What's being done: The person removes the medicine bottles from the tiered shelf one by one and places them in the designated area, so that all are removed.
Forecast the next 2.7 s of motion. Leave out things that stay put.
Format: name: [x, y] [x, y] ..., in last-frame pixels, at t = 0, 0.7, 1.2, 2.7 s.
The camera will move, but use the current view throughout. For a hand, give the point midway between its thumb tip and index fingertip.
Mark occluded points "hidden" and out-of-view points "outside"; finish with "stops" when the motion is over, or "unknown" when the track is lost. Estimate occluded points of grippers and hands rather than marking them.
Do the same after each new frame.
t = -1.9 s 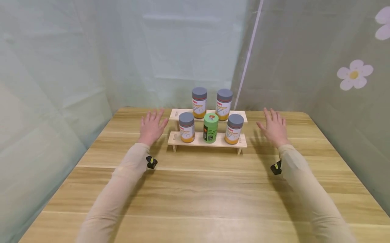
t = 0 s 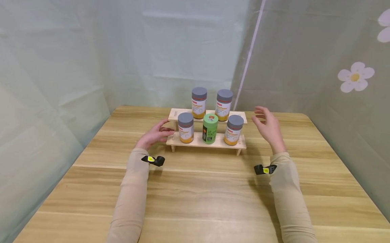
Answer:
right hand: [248, 112] [239, 109] [236, 108] [218, 96]

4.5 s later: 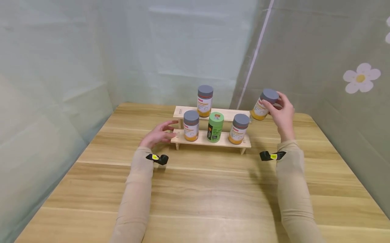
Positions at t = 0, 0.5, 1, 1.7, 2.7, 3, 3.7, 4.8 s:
gray-lidded medicine bottle with white and orange label: [264, 105] [269, 114] [266, 118] [263, 122] [261, 127] stops
right hand: [262, 95] [267, 105] [262, 110] [260, 115] [255, 118] [256, 118] [258, 116] [262, 107]

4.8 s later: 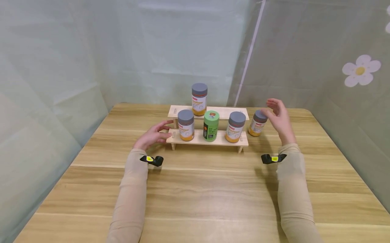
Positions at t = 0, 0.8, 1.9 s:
right hand: [259, 104] [247, 101] [229, 101]

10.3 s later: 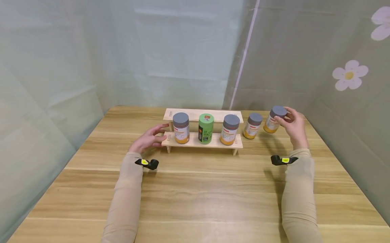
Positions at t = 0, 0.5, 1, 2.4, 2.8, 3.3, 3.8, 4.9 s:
gray-lidded medicine bottle with white and orange label: [274, 119] [272, 125] [269, 128] stops
right hand: [273, 111] [271, 117] [269, 120] [274, 116] [278, 111] [271, 110] [261, 111] [236, 114]

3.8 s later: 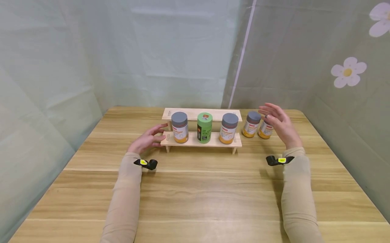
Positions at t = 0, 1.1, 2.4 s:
right hand: [259, 110] [235, 112] [223, 118]

